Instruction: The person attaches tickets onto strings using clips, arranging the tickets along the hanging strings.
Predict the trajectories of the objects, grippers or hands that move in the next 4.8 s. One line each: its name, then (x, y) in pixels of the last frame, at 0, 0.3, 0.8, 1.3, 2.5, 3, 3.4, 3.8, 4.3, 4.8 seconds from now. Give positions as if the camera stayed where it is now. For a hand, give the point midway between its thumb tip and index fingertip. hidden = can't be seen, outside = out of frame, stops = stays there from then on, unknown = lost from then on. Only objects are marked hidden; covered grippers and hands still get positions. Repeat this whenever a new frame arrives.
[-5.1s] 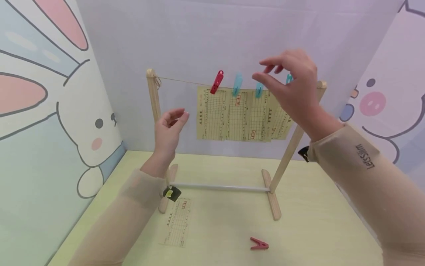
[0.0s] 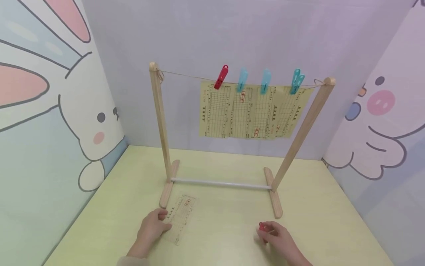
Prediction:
yellow paper ticket with red stamp: (179, 219) (179, 218) (179, 217) (174, 213) (175, 178) (179, 162) (182, 153) (184, 143) (189, 126) (189, 115)
red plastic clip: (264, 229) (262, 227) (261, 220) (258, 218) (250, 191) (247, 174) (246, 159) (243, 138) (239, 107) (230, 80)
left hand: (166, 223) (166, 224) (165, 222) (167, 219) (163, 182) (166, 167) (169, 159) (171, 149) (177, 133) (176, 122)
right hand: (261, 233) (261, 228) (264, 219) (259, 219) (252, 192) (252, 175) (252, 161) (248, 139) (244, 106) (233, 78)

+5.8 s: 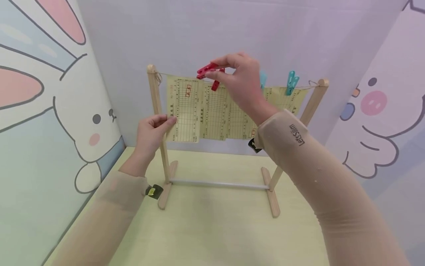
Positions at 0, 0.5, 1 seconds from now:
red plastic clip: (207, 71) (196, 71) (191, 75)
right hand: (208, 66) (196, 66) (189, 70)

